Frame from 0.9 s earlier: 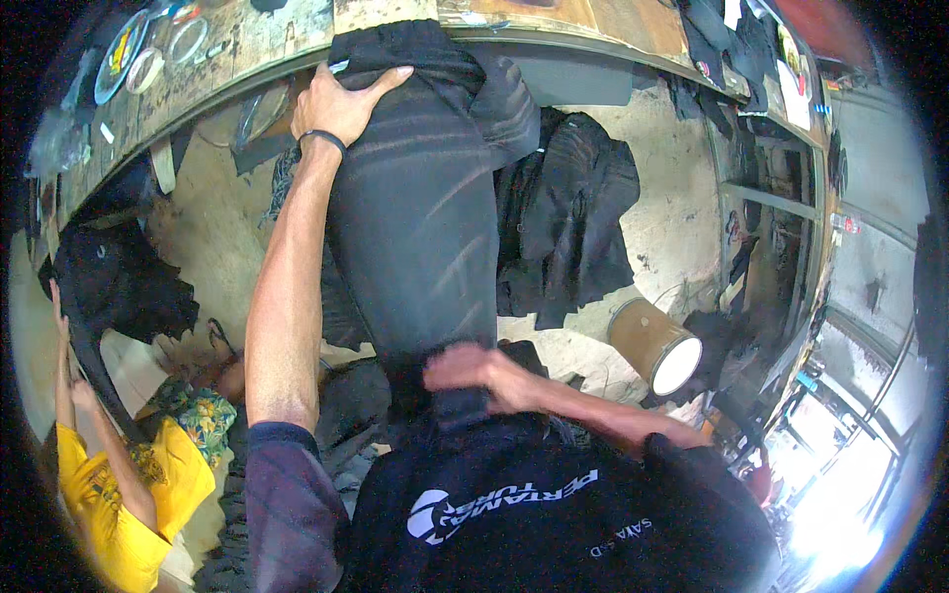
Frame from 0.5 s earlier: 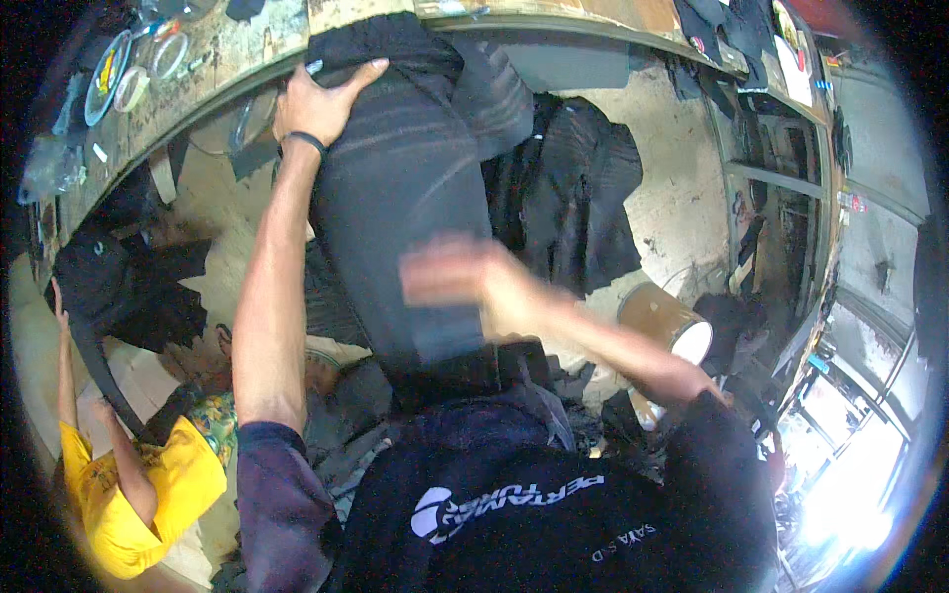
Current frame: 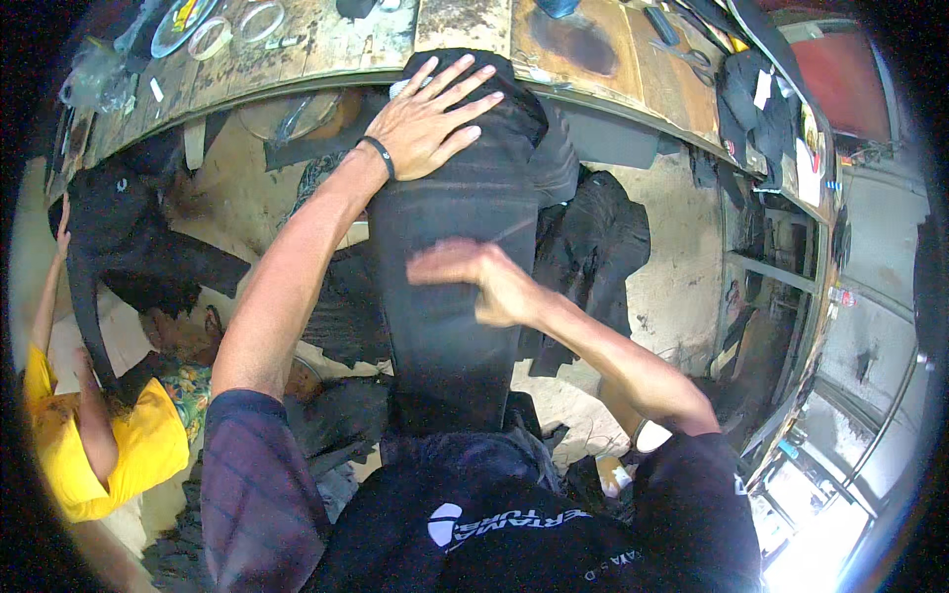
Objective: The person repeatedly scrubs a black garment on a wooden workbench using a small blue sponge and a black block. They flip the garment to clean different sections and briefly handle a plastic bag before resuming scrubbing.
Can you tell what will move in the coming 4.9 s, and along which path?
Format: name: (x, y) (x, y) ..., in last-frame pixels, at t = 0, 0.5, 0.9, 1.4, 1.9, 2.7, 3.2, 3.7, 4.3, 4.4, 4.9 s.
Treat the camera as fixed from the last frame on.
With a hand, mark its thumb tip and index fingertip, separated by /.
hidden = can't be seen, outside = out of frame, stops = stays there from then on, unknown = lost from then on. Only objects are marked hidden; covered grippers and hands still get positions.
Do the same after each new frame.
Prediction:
black faded trousers: (460, 222) (454, 258) (442, 253) (401, 233) (432, 251) (433, 276) (533, 438) (593, 304) (577, 281) stops
black faded trousers: (348, 304) (348, 304) (348, 304) (348, 304) (348, 304) (348, 304) (348, 304) (348, 304) (343, 312) (345, 326) (380, 413)
black scrubbing block: (445, 304) (450, 394) (422, 458) (479, 430) (497, 415) (523, 254) (569, 481) (679, 334) (516, 438) (518, 440) (523, 456)
left hand: (474, 129)/(498, 93) (474, 108)/(488, 63) (471, 102)/(475, 53) (346, 150)/(339, 152) (353, 168)/(347, 167) (393, 305)/(361, 269) (511, 480)/(524, 457) (605, 341)/(611, 307) (352, 278)/(344, 258) (347, 276)/(341, 259) (398, 377)/(386, 358)
right hand: (463, 280)/(418, 257) (453, 440)/(425, 414) (423, 455)/(413, 427) (464, 438)/(471, 413) (483, 427)/(497, 404) (492, 263)/(503, 244) (564, 472)/(560, 460) (678, 333)/(679, 330) (507, 434)/(527, 413) (508, 438)/(526, 417) (515, 459)/(527, 443)

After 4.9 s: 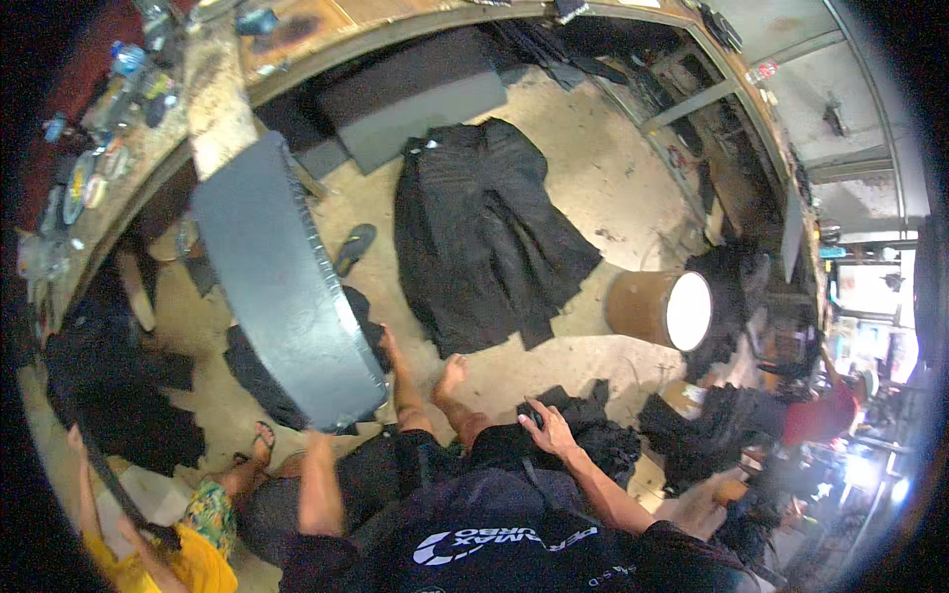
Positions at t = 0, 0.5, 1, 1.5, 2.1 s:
black faded trousers: (348, 437) (384, 420) (335, 386) (277, 274) (289, 245)
black scrubbing block: (529, 415) (449, 380) (395, 319) (328, 236) (352, 245)
left hand: (347, 392)/(331, 381) (394, 451)/(370, 450) (306, 378)/(268, 369) (299, 182)/(267, 148) (344, 401)/(335, 385)
right hand: (520, 422)/(526, 399) (459, 417)/(429, 397) (378, 346)/(363, 322) (310, 238)/(311, 200) (321, 254)/(341, 224)

